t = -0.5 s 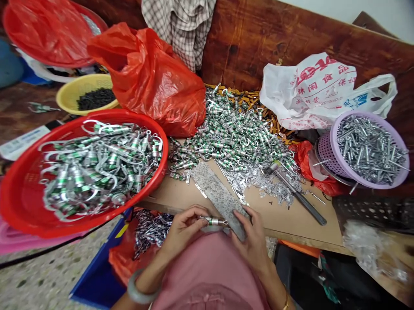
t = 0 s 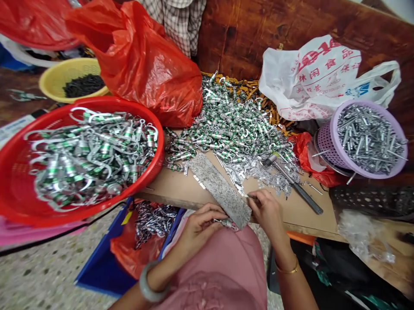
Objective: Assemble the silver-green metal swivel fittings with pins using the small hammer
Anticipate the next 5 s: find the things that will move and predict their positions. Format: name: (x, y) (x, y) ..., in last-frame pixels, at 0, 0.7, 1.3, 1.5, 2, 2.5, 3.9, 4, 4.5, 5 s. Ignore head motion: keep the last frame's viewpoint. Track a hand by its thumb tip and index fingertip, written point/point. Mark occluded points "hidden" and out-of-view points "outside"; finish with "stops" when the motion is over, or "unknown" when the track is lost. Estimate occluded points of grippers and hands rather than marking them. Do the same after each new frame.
gray speckled stone slab: (220, 190) (211, 188) stops
left hand: (225, 223)/(230, 221) (224, 213)/(221, 215) (224, 219)/(227, 220) (222, 220)/(225, 222) (224, 222)/(225, 223) (224, 226)/(229, 230) (232, 228)/(221, 218) stops
right hand: (250, 197)/(249, 198) (234, 224)/(233, 221) (238, 215)/(237, 214) (241, 217)/(238, 215) (229, 225)/(225, 224) (232, 227)/(228, 222) (247, 190)/(246, 192) (248, 193)/(245, 193) (239, 219)/(232, 216) (243, 212)/(238, 210)

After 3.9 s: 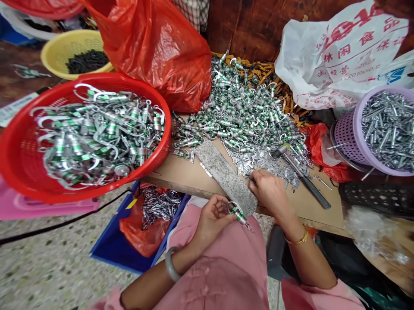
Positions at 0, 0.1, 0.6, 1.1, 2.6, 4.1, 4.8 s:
small hammer with black handle: (301, 176) (301, 176) (301, 176) (301, 176) (295, 204) (300, 174) (300, 174)
silver-green swivel hook fitting: (239, 215) (239, 214) (239, 213) (239, 214) (239, 213) (235, 214) (238, 226)
left hand: (239, 215)/(227, 205) (239, 215)/(227, 205) (239, 215)/(228, 204) (239, 215)/(227, 204) (237, 212)/(227, 200) (236, 215)/(235, 216) (238, 220)/(238, 224)
right hand: (254, 180)/(253, 182) (256, 183)/(253, 182) (247, 208)/(239, 205) (250, 201)/(245, 198) (281, 198)/(273, 186) (239, 214)/(238, 217) (243, 221)/(242, 222)

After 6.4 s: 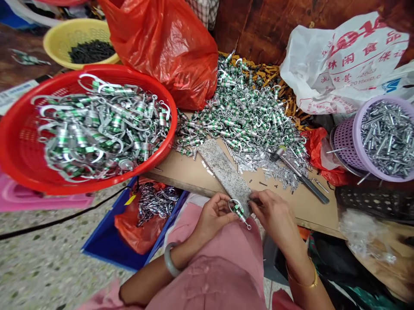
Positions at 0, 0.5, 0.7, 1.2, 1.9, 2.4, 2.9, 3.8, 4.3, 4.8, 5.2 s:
small hammer with black handle: (299, 176) (299, 176) (299, 176) (299, 176) (298, 175) (287, 201) (279, 214) (296, 167) stops
silver-green swivel hook fitting: (240, 213) (239, 212) (240, 212) (240, 212) (238, 210) (238, 210) (239, 210) (30, 124) stops
silver-green swivel hook fitting: hidden hidden hidden hidden hidden hidden hidden (231, 150) (235, 182) (237, 191) (234, 195)
left hand: (240, 215)/(230, 204) (240, 216)/(230, 204) (241, 216)/(230, 204) (240, 216)/(230, 203) (239, 214)/(228, 203) (239, 214)/(229, 202) (236, 213)/(227, 201) (236, 156)/(238, 144) (231, 181)/(234, 182) (234, 193)/(237, 193) (233, 193)/(234, 191)
right hand: (251, 200)/(249, 200) (242, 206)/(240, 209) (256, 189)/(255, 191) (246, 200)/(245, 201) (281, 163)/(281, 161) (275, 195)/(265, 186) (271, 211)/(262, 201) (272, 172)/(269, 172) (268, 179)/(265, 180) (243, 186)/(240, 190) (239, 191)/(236, 193)

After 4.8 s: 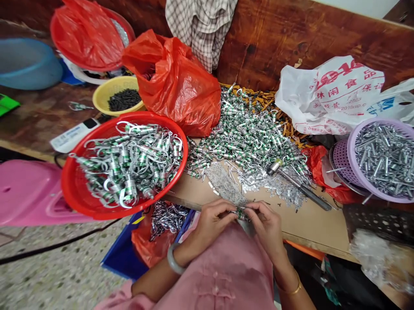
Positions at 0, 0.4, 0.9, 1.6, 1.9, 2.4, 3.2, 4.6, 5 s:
small hammer with black handle: (299, 185) (299, 185) (299, 185) (299, 185) (299, 185) (299, 185) (299, 185) (300, 184) (288, 234)
silver-green swivel hook fitting: (241, 213) (238, 216) (237, 217) (244, 220) (246, 248) (247, 240) (243, 232) (241, 229) (241, 228)
left hand: (238, 214)/(240, 214) (236, 215)/(238, 212) (238, 218)/(236, 217) (237, 222)/(242, 225) (246, 238)/(243, 241) (248, 242)/(240, 231) (243, 235)/(236, 224) (241, 230)/(233, 220) (241, 230)/(233, 220)
right hand: (246, 208)/(243, 211) (242, 213)/(239, 214) (243, 219)/(239, 220) (243, 222)/(242, 220) (246, 241)/(247, 249) (255, 233)/(256, 242) (262, 214)/(258, 214) (282, 169)/(280, 169) (269, 229)/(260, 217)

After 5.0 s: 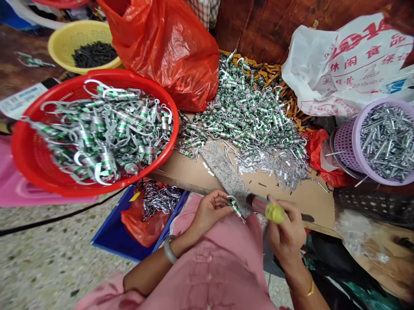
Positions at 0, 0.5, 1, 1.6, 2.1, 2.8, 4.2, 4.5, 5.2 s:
small hammer with black handle: (285, 214) (299, 176) (292, 173) stops
left hand: (236, 210)/(228, 200) (234, 208)/(236, 206) (235, 207)/(238, 207) (234, 212)/(234, 213) (232, 213)/(237, 215) (238, 214)/(228, 205) (237, 212)/(227, 203) stops
right hand: (265, 209)/(257, 197) (285, 163)/(283, 160) (269, 181)/(268, 180) (238, 212)/(239, 214) (240, 215)/(238, 211) (255, 204)/(254, 209) (245, 198)/(243, 196) (245, 197)/(242, 196) (280, 158)/(280, 158)

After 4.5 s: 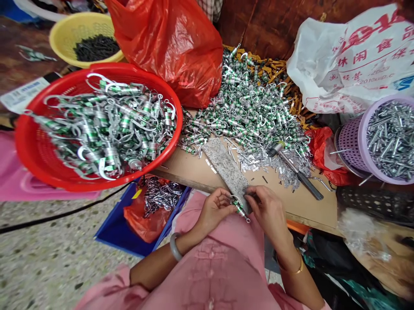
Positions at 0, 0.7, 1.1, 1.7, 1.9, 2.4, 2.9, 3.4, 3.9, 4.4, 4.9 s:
small hammer with black handle: (295, 171) (296, 170) (287, 208) (298, 174) (297, 170) stops
silver-green swivel hook fitting: (239, 208) (238, 206) (239, 207) (238, 205) (240, 205) (237, 207) (243, 209) (245, 221) (240, 209) stops
left hand: (240, 209)/(230, 199) (239, 207)/(229, 198) (239, 206)/(229, 198) (239, 205)/(238, 198) (239, 203)/(236, 200) (238, 207)/(238, 209) (236, 206)/(239, 208) (246, 224)/(240, 213) (240, 212)/(232, 199) stops
right hand: (248, 194)/(245, 193) (284, 156)/(284, 156) (273, 205)/(265, 192) (277, 166)/(274, 165) (268, 172)/(268, 175) (243, 205)/(242, 207) (244, 211)/(241, 207) (247, 218)/(246, 225) (268, 169)/(267, 168) (266, 184)/(262, 182) (249, 196)/(247, 197)

